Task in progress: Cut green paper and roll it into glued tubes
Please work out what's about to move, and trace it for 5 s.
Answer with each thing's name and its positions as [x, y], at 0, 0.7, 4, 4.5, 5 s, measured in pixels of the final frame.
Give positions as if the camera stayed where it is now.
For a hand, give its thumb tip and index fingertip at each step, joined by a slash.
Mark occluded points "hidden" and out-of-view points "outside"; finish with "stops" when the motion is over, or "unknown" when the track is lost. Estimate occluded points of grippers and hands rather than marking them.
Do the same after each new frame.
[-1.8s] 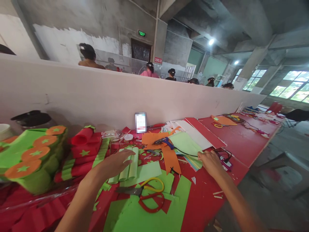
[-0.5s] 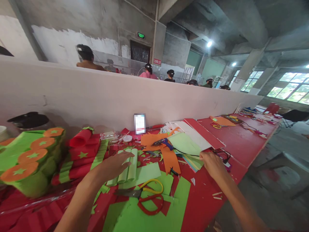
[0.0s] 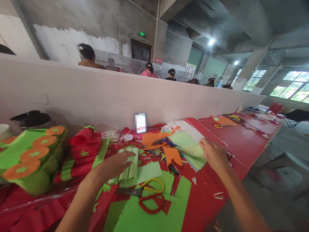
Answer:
large light green paper sheet: [188, 145] [196, 151] [135, 172] [135, 172] [125, 182]
smaller light green paper piece: hidden hidden [182, 145] [188, 131] [117, 135]
left hand: [132, 161]/[136, 156] [139, 160]/[142, 153] [123, 155]/[126, 151] [123, 154]/[129, 150] [117, 149]/[126, 144]
right hand: [202, 145]/[201, 147] [210, 115]/[208, 114] [183, 144]/[184, 138] [187, 126]/[185, 126] [125, 154]/[105, 142]

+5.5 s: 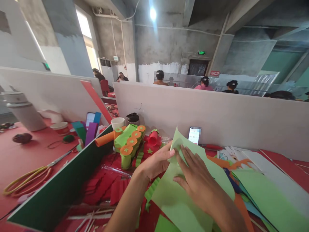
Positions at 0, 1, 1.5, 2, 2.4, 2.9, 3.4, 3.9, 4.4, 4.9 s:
large light green paper sheet: [181, 200] [175, 200] [170, 202] [169, 199] [168, 197] [169, 197] [167, 196] [171, 197] [181, 200] [177, 194]
smaller light green paper piece: [189, 155] [198, 177] [195, 176] [192, 182] [191, 182] [191, 181] [191, 178] [195, 179] [203, 183] [192, 164]
left hand: [176, 151]/[184, 140] [182, 163]/[187, 151] [181, 158]/[183, 152] [181, 164]/[182, 164] [179, 165]/[177, 168] [181, 163]/[184, 162] [177, 154]/[177, 158] [179, 155]/[179, 159] [183, 166]/[180, 171] [177, 156]/[173, 163]
right hand: [176, 177]/[174, 151] [204, 161]/[200, 146] [204, 169]/[194, 154] [186, 163]/[185, 152] [187, 161]/[185, 153] [188, 160]/[186, 153] [193, 164]/[187, 159] [195, 164]/[189, 160] [204, 170]/[195, 164] [209, 155]/[204, 151]

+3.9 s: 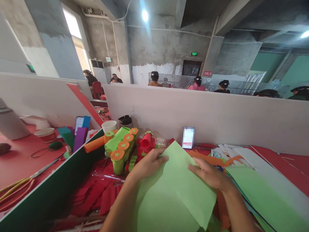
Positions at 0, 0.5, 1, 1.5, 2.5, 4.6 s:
large light green paper sheet: [164, 201] [174, 204] [170, 197] [184, 178] [190, 200] [189, 137]
smaller light green paper piece: [188, 180] [196, 184] [185, 165] [182, 149] [191, 165] [165, 141]
left hand: [171, 157]/[172, 161] [175, 169]/[173, 173] [170, 159]/[167, 166] [170, 150]/[172, 155] [185, 176]/[186, 176] [168, 144]/[168, 147]
right hand: [188, 166]/[182, 161] [197, 170]/[189, 165] [201, 156]/[197, 152] [196, 152]/[193, 148] [198, 174]/[187, 165] [187, 160]/[186, 172]

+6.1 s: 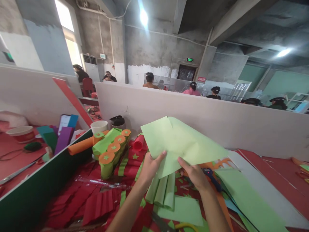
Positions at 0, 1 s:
right hand: [178, 158]/[184, 176] [189, 158]/[187, 157]

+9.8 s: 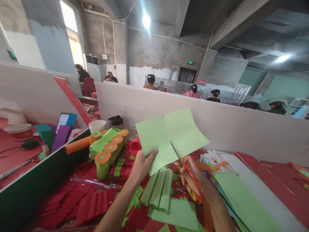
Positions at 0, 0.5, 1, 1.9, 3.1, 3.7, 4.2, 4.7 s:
large light green paper sheet: [171, 137] [169, 138] [171, 139] [172, 140] [170, 144] [172, 148] [172, 148] [175, 149]
smaller light green paper piece: [155, 142] [155, 142] [158, 143] [160, 143] [161, 146] [165, 149] [164, 148] [167, 150]
scissors with red and yellow handles: [186, 173] [187, 173] [187, 173] hidden [187, 168] [189, 169] stops
left hand: [158, 150]/[159, 148] [158, 150]/[159, 148] [160, 151]/[161, 151] [163, 152]/[164, 151] [165, 154]/[166, 153] [168, 156]/[169, 156] [168, 156]/[169, 154] [171, 158]/[171, 155]

